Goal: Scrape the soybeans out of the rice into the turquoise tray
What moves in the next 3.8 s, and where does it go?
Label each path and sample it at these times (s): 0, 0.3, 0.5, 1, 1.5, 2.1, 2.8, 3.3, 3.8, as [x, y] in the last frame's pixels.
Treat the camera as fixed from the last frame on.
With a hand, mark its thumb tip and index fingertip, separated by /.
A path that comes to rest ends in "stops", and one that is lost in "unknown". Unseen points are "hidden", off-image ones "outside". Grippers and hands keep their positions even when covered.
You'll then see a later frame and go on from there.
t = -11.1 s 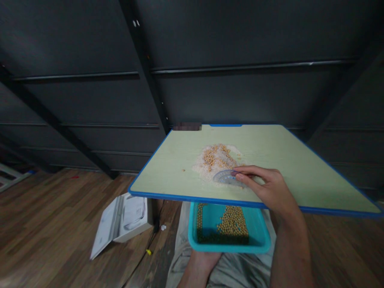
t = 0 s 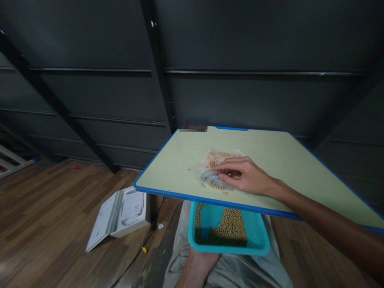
clear plastic protractor: [215, 178] [215, 181] [215, 183] [214, 184] [214, 187] [213, 189] stops
right hand: [221, 177]/[211, 172] [220, 178]/[210, 173] [221, 179]/[210, 174] [220, 182]/[209, 177] [219, 184]/[209, 178] [219, 185]/[208, 179] [218, 185]/[207, 180] stops

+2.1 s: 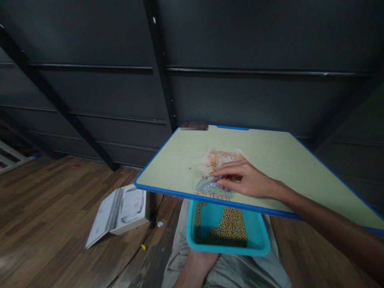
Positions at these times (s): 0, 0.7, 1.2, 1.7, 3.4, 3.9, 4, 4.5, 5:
turquoise plastic tray: [228, 229] [228, 228] [228, 227] [227, 226] [227, 225] [225, 225] [221, 224] [211, 219] [208, 219]
clear plastic protractor: [213, 187] [213, 187] [212, 188] [212, 190] [216, 172] [212, 174] [211, 175] [207, 180] [204, 187]
left hand: [204, 211]/[211, 204] [205, 212]/[212, 203] [206, 211]/[214, 202] [203, 211]/[210, 202] [205, 213]/[210, 203] [203, 212]/[209, 203] [199, 211]/[207, 203] [190, 209]/[200, 198] [186, 205]/[198, 195]
right hand: [219, 183]/[209, 178] [219, 184]/[208, 178] [219, 185]/[207, 179] [218, 187]/[207, 180] [220, 170]/[210, 163] [216, 173]/[207, 166] [215, 173]/[206, 166] [213, 177]/[202, 170] [210, 184]/[199, 177]

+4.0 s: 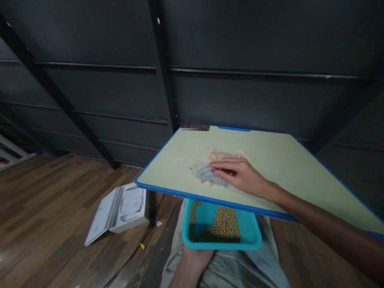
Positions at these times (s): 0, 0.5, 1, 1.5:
turquoise plastic tray: [221, 225] [211, 220] [208, 219] [202, 216]
clear plastic protractor: [212, 175] [208, 180] [206, 187] [200, 164]
left hand: [199, 211]/[207, 203] [190, 208]/[201, 199] [187, 205]/[198, 195] [182, 208]/[194, 202]
right hand: [217, 173]/[207, 166] [214, 177]/[204, 170] [211, 184]/[200, 177] [205, 162]/[197, 155]

